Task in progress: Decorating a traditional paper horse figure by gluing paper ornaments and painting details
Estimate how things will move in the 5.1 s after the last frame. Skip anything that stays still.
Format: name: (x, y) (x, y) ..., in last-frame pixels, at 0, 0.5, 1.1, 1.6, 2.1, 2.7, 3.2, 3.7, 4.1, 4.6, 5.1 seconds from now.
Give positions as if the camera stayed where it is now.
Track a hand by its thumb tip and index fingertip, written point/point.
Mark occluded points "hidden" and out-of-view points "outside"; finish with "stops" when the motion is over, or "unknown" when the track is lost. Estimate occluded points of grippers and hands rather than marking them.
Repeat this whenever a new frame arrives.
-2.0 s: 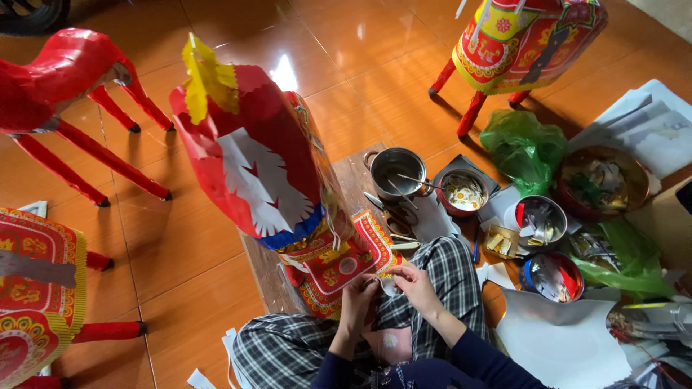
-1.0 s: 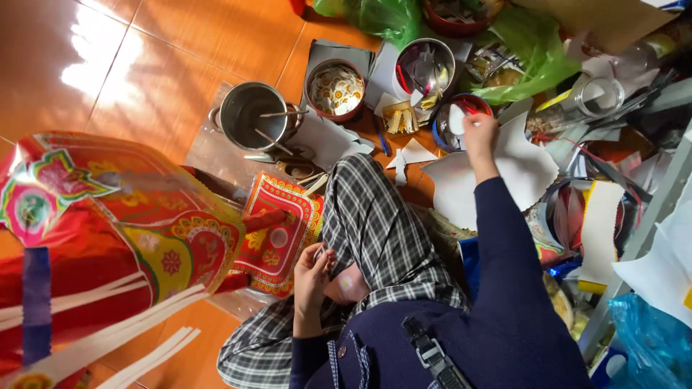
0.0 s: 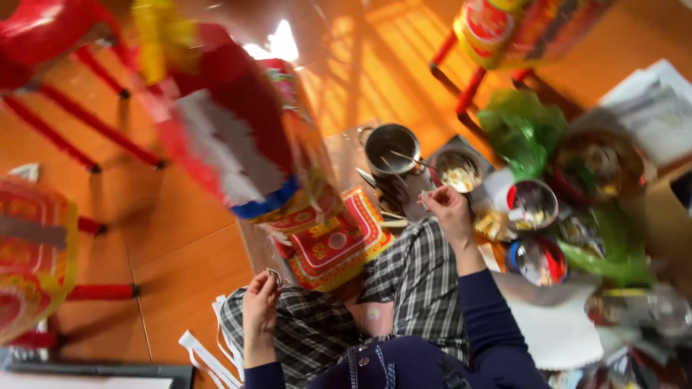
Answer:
paper eye cutout: (274, 277) (196, 240) (172, 174) (193, 164) (188, 168) (186, 165) (187, 167) (181, 163) stops
paper eye cutout: (425, 199) (389, 201) (370, 196) (307, 159) (275, 132) (274, 129) (272, 133) (263, 134) stops
left hand: (273, 276)/(270, 272) (196, 243)/(194, 240) (166, 180)/(154, 169) (196, 163)/(183, 162) (183, 170)/(173, 163) (183, 179)/(168, 154) (194, 175)/(171, 150) (204, 239)/(214, 233) (282, 283)/(284, 275) stops
right hand: (423, 193)/(430, 200) (393, 197)/(391, 198) (374, 193)/(369, 189) (299, 148)/(308, 143) (267, 124)/(280, 118) (292, 126)/(286, 110) (273, 135)/(268, 112) (361, 218)/(362, 208) (380, 238)/(376, 232) (461, 237)/(462, 240) (452, 237)/(461, 247)

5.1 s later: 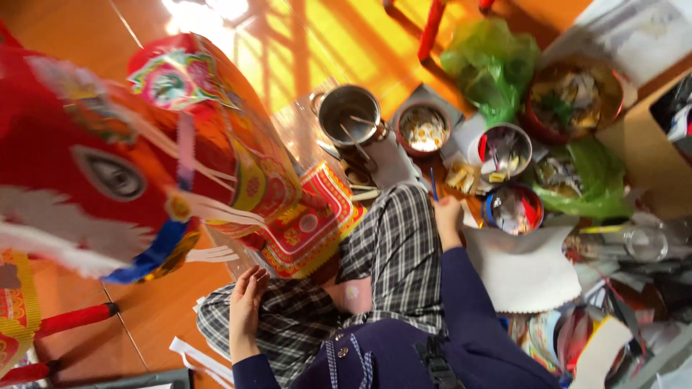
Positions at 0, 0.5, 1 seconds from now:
blue pen: (434, 185) (344, 166) hidden
left hand: (253, 278)/(257, 268) (148, 298)/(99, 254) (131, 291)/(74, 220)
right hand: (429, 197)/(439, 206) (400, 141)/(412, 139) (64, 40)/(76, 6)

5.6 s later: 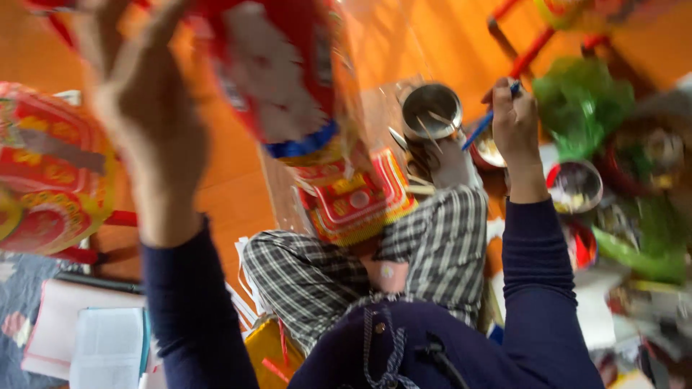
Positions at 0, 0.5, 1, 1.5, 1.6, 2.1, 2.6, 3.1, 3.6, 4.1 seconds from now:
blue pen: (487, 119) (491, 175) (493, 204) stops
right hand: (504, 82)/(489, 108) (499, 189)/(500, 189) (399, 144)/(395, 137) (388, 130)/(390, 140) (395, 133)/(393, 139) (406, 21)/outside (229, 16)/(182, 16) (233, 25)/(198, 5) outside (254, 1)/outside

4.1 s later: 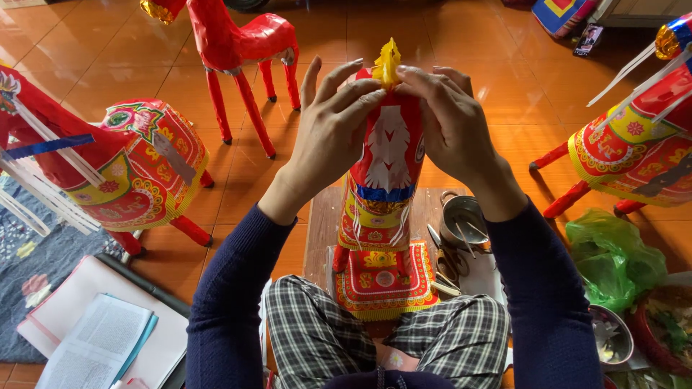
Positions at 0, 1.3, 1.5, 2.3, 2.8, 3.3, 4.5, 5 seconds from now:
left hand: (372, 105)/(387, 92) (354, 114)/(387, 92) (345, 112)/(379, 93) (330, 122)/(359, 102) (329, 125)/(346, 102) (293, 266)/(293, 255) (317, 281)/(316, 273) (345, 294)/(346, 294)
right hand: (417, 96)/(402, 74) (421, 97)/(405, 77) (448, 94)/(439, 71) (426, 119)/(413, 88) (457, 136)/(432, 111) (438, 275)/(435, 259) (459, 267)/(466, 239) (521, 322)/(520, 325)

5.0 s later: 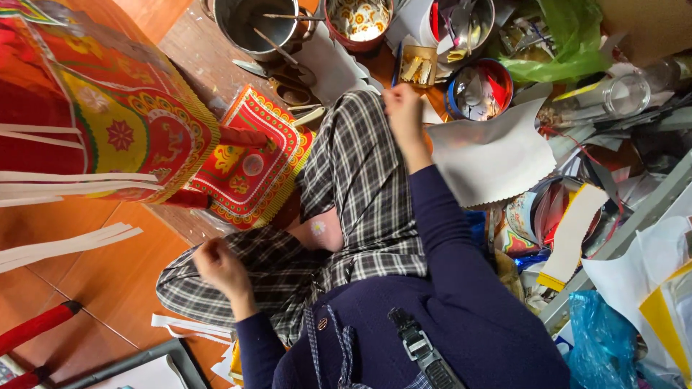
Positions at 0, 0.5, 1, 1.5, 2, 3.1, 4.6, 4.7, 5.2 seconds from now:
red paper triangle: hidden hidden hidden (249, 212) (267, 220) (277, 216) (242, 310) (217, 307) (195, 333)
left hand: (219, 241)/(219, 241) (275, 224)/(273, 223) (290, 206)/(290, 202) (261, 211)/(265, 207) (256, 219)/(263, 215) (260, 213)/(266, 206) (253, 300)/(239, 267) (218, 326)/(213, 301) (197, 362)/(194, 348)
right hand: (384, 93)/(386, 96) (421, 110)/(422, 100) (419, 123)/(412, 114) (275, 240)/(256, 234) (285, 201)/(291, 208) (295, 216)/(290, 215) (257, 278)/(242, 290) (237, 276)/(222, 283) (213, 301)/(211, 294)

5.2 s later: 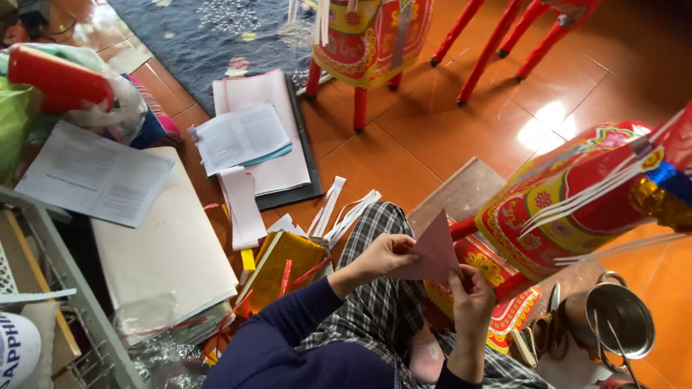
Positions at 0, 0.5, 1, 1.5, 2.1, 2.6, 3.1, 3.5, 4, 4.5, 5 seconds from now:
red paper triangle: (431, 254) (425, 256) (420, 257) (413, 251) (413, 261) (407, 280) (398, 282) (398, 291) (400, 297) stops
left hand: (421, 258)/(425, 254) (415, 259)/(421, 252) (415, 263)/(421, 259) (406, 251)/(411, 249) (405, 259)/(414, 255) (389, 267)/(411, 266) (402, 258)/(410, 263) (416, 283)/(416, 285) (423, 285)/(423, 287) (419, 282)/(420, 282) (419, 275)/(424, 275)
right hand: (453, 271)/(454, 268) (447, 273)/(451, 269) (445, 274)/(448, 270) (456, 275)/(459, 275) (444, 280)/(449, 278) (445, 291)/(448, 289) (433, 288)/(431, 282) (430, 286)/(426, 286) (432, 283)/(429, 284) (439, 280)/(432, 270) (424, 272)/(424, 271)

